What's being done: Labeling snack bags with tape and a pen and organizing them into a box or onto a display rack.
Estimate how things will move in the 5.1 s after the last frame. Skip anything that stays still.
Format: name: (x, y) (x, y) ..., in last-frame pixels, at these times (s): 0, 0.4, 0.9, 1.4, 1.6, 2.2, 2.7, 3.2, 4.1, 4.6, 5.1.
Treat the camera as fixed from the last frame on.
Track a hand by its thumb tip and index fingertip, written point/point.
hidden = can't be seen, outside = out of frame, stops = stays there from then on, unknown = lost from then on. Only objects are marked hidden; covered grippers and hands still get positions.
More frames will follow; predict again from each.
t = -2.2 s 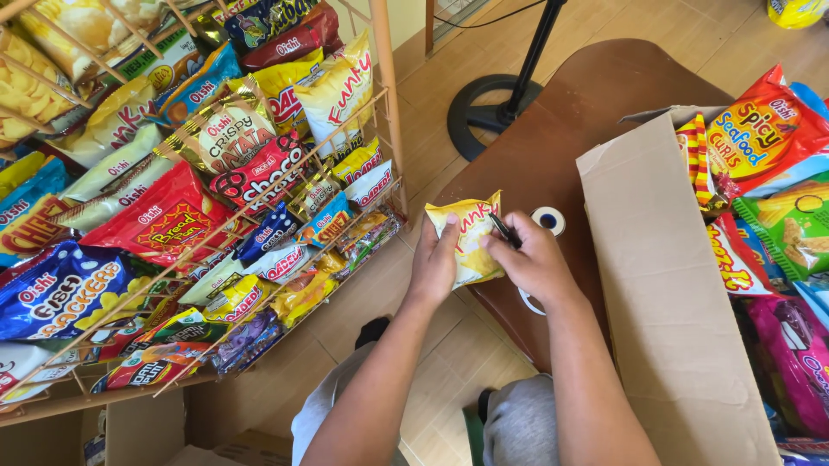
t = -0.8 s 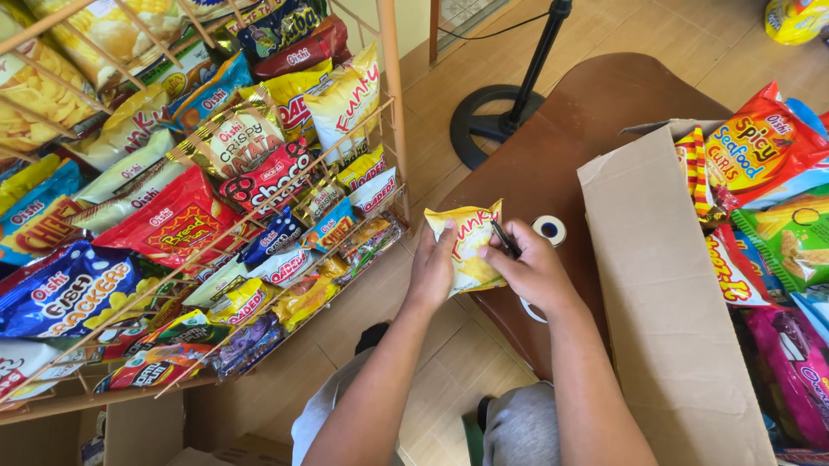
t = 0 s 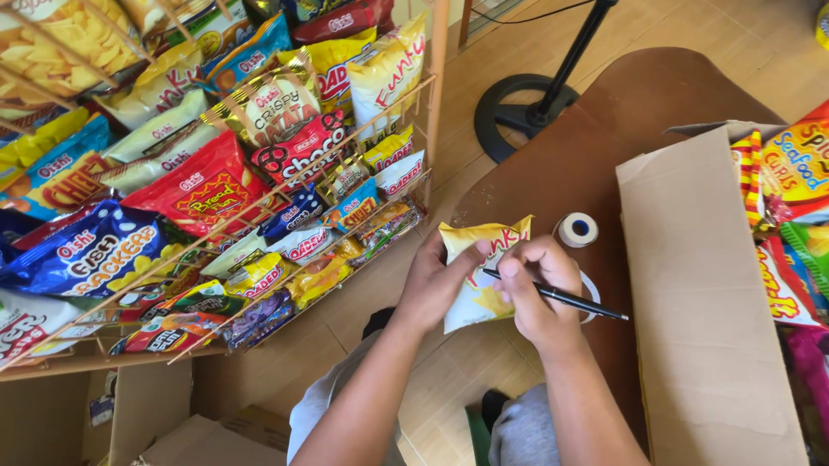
yellow Funky snack bag: (481, 273) (463, 276) (458, 280) (457, 274) (463, 274) (464, 274) (466, 273) (468, 262) (479, 233) (451, 229) outside
black pen: (557, 295) (548, 296) (548, 310) (546, 309) (551, 310) (550, 315) (562, 300) (572, 264) (565, 269) (539, 279) outside
left hand: (484, 246)/(479, 235) (464, 243)/(477, 242) (463, 251)/(472, 249) (466, 248)/(475, 242) (469, 248)/(476, 243) (474, 246)/(481, 242) (474, 247)/(483, 241) (469, 232)/(473, 230) (465, 256)/(443, 222) (386, 250)/(353, 229) (410, 228)/(359, 122)
right hand: (504, 264)/(512, 273) (487, 273)/(507, 274) (473, 271)/(508, 292) (474, 274)/(509, 293) (478, 275)/(516, 294) (472, 278)/(516, 296) (489, 272)/(524, 290) (542, 220)/(529, 225) (517, 238)/(527, 218) (475, 248)/(507, 211) outside

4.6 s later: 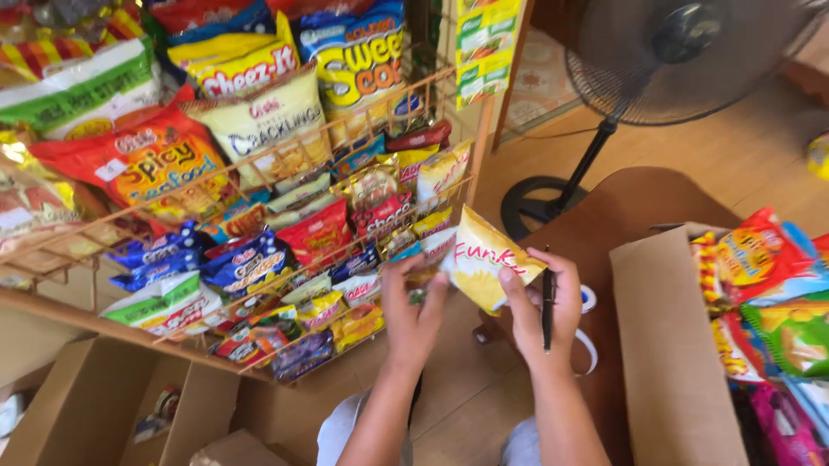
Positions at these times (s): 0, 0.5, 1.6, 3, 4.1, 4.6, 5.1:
yellow Funky snack bag: (488, 263) (435, 10) (423, 40) (423, 40) hidden hidden hidden
black pen: (548, 302) (486, 86) (537, 259) (642, 267) (564, 280) (568, 273) (531, 276)
red Spicy Seafood Curls bag: (754, 258) (754, 258) (754, 258) (559, 260) (502, 294) (506, 293) (512, 295)
white label tape roll: (586, 299) (586, 299) (586, 299) (586, 299) (558, 292) (521, 274) (488, 279)
left hand: (440, 276)/(419, 259) (470, 245)/(451, 187) (488, 263)/(485, 224) (523, 252)/(517, 224) (498, 295)/(472, 283) (494, 278)/(487, 261) (498, 292)/(492, 259)
right hand: (504, 276)/(527, 255) (451, 33)/(490, 14) (526, 243)/(528, 220) (605, 257)/(611, 240) (554, 293)/(569, 287) (529, 286)/(544, 276) (501, 298)/(513, 281)

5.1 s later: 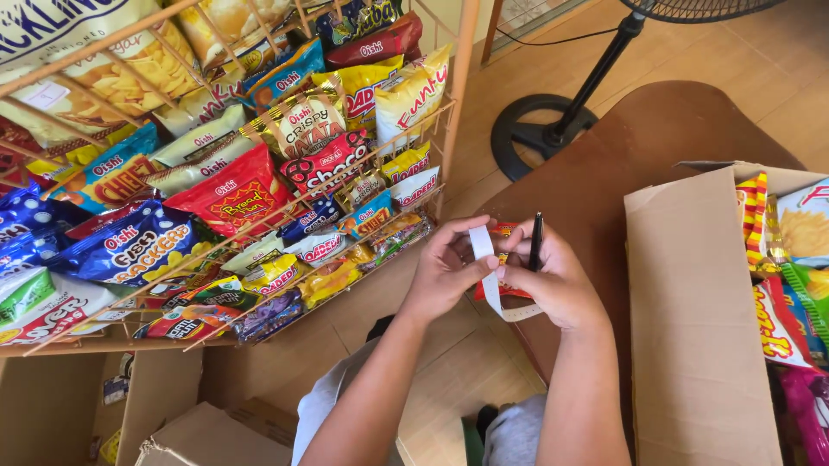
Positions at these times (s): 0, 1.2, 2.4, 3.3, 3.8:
black pen: (535, 242) (530, 242) (526, 225) (530, 228) (541, 236)
white label tape roll: (482, 246) (478, 256) (483, 231) (488, 231) (498, 235)
left hand: (494, 262)/(487, 220) (458, 237)/(472, 220) (470, 243)/(480, 218) (473, 245)/(480, 220) (487, 250)/(494, 225)
right hand: (498, 270)/(513, 248) (495, 265)/(509, 251) (498, 239)/(513, 229) (496, 253)/(518, 233) (507, 254)/(532, 233)

